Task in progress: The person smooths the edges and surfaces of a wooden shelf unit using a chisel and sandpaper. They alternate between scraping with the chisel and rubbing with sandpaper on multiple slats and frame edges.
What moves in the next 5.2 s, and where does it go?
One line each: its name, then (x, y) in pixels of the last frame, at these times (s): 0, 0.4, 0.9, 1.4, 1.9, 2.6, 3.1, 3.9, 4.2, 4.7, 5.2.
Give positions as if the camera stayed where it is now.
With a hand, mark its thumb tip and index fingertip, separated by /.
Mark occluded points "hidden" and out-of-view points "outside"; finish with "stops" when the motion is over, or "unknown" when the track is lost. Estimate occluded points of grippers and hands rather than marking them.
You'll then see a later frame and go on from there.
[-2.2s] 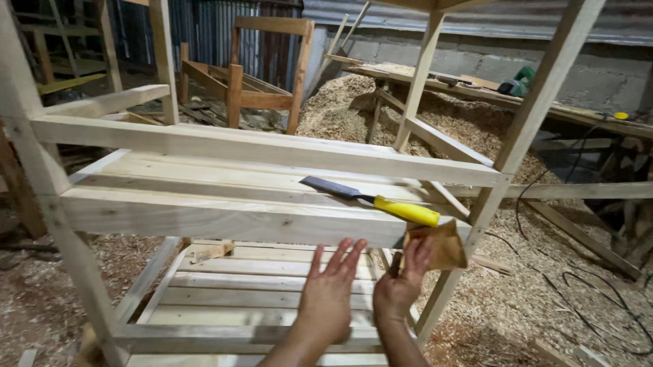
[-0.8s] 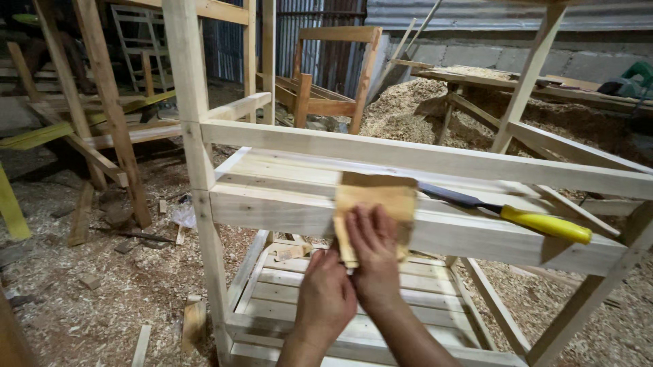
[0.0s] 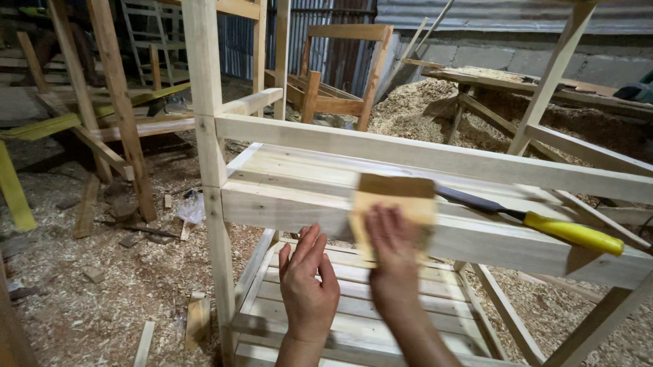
tan sandpaper sheet: (394, 212) (368, 209) (397, 211) (412, 214) (456, 223) (445, 241) (376, 233) (340, 215) (364, 228) (329, 229) (264, 194)
left hand: (322, 254)/(324, 237) (320, 256)/(325, 234) (313, 254)/(311, 235) (319, 258)/(316, 236) (319, 257)/(315, 236) (320, 259)/(317, 237) (321, 260)/(317, 235) (299, 248)/(297, 231) (285, 250)/(282, 232) (274, 247)/(271, 230) (255, 246)/(255, 228)
right hand: (387, 260)/(368, 212) (356, 242)/(344, 203) (383, 248)/(368, 207) (395, 247)/(381, 208) (448, 255)/(429, 221) (440, 277)/(417, 239) (372, 264)/(353, 232) (340, 253)/(320, 224) (365, 259)/(344, 233) (335, 263)/(314, 240) (268, 234)/(257, 220)

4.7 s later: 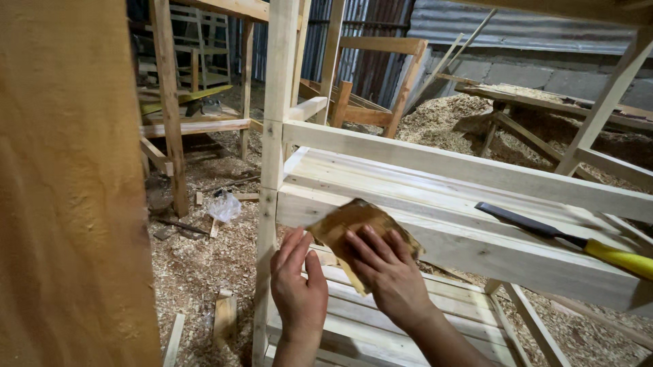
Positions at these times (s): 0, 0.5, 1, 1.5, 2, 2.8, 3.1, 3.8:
tan sandpaper sheet: (363, 239) (303, 198) (378, 238) (314, 198) (309, 195) (346, 209) (388, 211) (401, 199)
yellow-handled chisel: (574, 241) (574, 241) (574, 241) (574, 241) (574, 241) (574, 241) (574, 241) (533, 237)
left hand: (310, 252)/(307, 234) (293, 249)/(293, 232) (300, 253)/(299, 235) (289, 247)/(284, 225) (280, 248)/(272, 226) (312, 255)/(294, 211) (377, 284)/(385, 232) (404, 230)/(404, 223)
right hand: (367, 273)/(348, 249) (305, 239)/(294, 224) (381, 267)/(359, 245) (313, 233)/(300, 206) (297, 235)/(290, 197) (334, 246)/(321, 215) (397, 252)/(379, 227) (505, 236)/(513, 234)

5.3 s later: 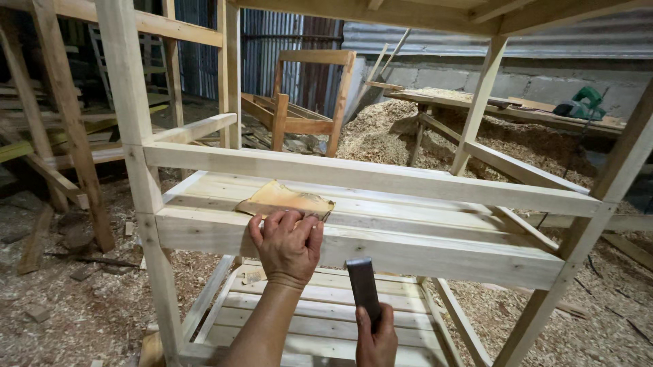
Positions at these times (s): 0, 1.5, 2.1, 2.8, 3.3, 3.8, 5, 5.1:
yellow-handled chisel: (369, 304) (366, 299) (362, 307) (367, 302) (373, 298) (369, 302) (414, 285) (410, 286)
right hand: (362, 307)/(370, 307) (357, 296)/(360, 300) (352, 299)/(357, 305) (359, 301)/(362, 305) (366, 300)/(367, 306) (362, 300)/(362, 309) (397, 283)/(414, 291) (392, 284)/(410, 293)

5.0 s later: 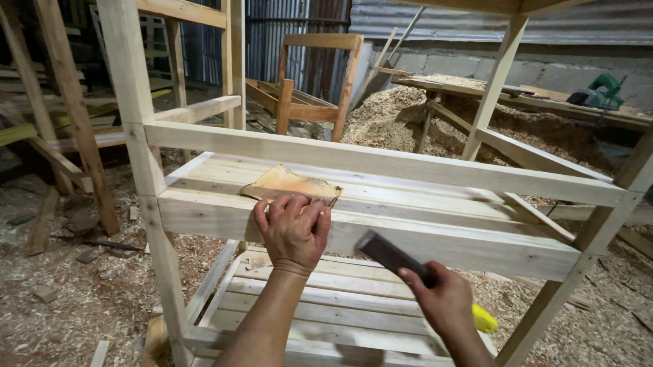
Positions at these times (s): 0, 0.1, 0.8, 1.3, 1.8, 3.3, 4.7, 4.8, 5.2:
yellow-handled chisel: (420, 274) (416, 275) (414, 307) (402, 305) (377, 284) (367, 278) (358, 282) stops
left hand: (328, 208)/(322, 211) (327, 209)/(320, 211) (372, 231)/(351, 212) (357, 228)/(353, 211) (369, 251)/(346, 213) stops
right hand: (402, 271)/(419, 280) (397, 273)/(415, 281) (407, 307)/(413, 327) (395, 305)/(394, 320) (372, 285)/(370, 301) (364, 280)/(360, 289) (357, 281)/(349, 284) stops

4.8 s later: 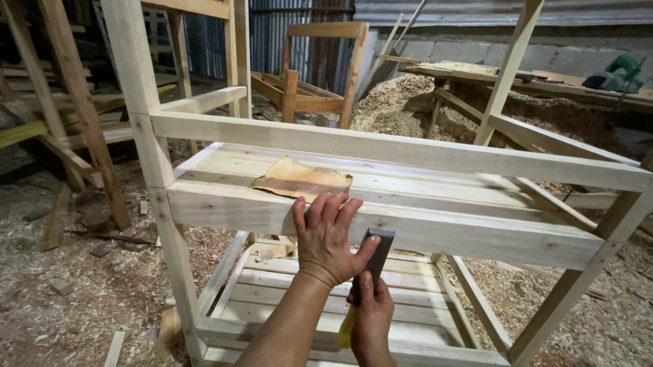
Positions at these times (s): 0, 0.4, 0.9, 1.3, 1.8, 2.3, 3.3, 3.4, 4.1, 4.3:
yellow-handled chisel: (367, 277) (369, 278) (374, 281) (371, 277) (467, 294) (482, 298) (471, 295) (475, 287) (478, 290) (480, 287)
left hand: (377, 239)/(357, 202) (376, 239)/(357, 201) (376, 238)/(356, 201) (374, 239)/(355, 200) (377, 232)/(354, 190) (448, 262)/(458, 215) (441, 263)/(454, 217) stops
right hand: (367, 273)/(359, 277) (370, 274)/(363, 279) (374, 276)/(366, 282) (369, 272)/(364, 280) (479, 287)/(462, 294) (495, 290)/(478, 300) (486, 284)/(469, 293) (488, 281)/(471, 290) (491, 281)/(474, 291) (492, 280)/(477, 291)

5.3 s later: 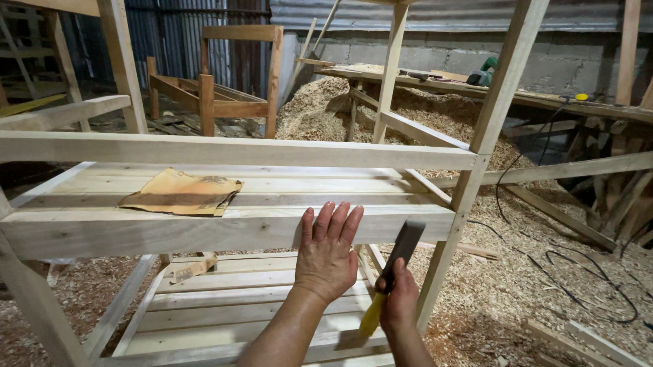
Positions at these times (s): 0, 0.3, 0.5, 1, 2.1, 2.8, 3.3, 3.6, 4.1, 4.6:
yellow-handled chisel: (393, 270) (402, 267) (381, 286) (344, 267) (316, 268) (274, 253) (208, 258) (205, 258) stops
left hand: (353, 253)/(357, 208) (355, 253)/(358, 207) (353, 252)/(358, 206) (265, 240)/(265, 203) (266, 240)/(270, 205) (230, 263)/(224, 219) (200, 269)/(175, 234) (196, 266)/(165, 235) (202, 271)/(167, 238) (199, 273)/(168, 237)
right hand: (402, 260)/(392, 271) (414, 258)/(401, 269) (388, 277)/(378, 287) (343, 263)/(339, 275) (310, 264)/(313, 280) (263, 254)/(273, 263) (212, 266)/(220, 254) (205, 266)/(216, 262) (206, 268)/(217, 270) (208, 270)/(214, 270)

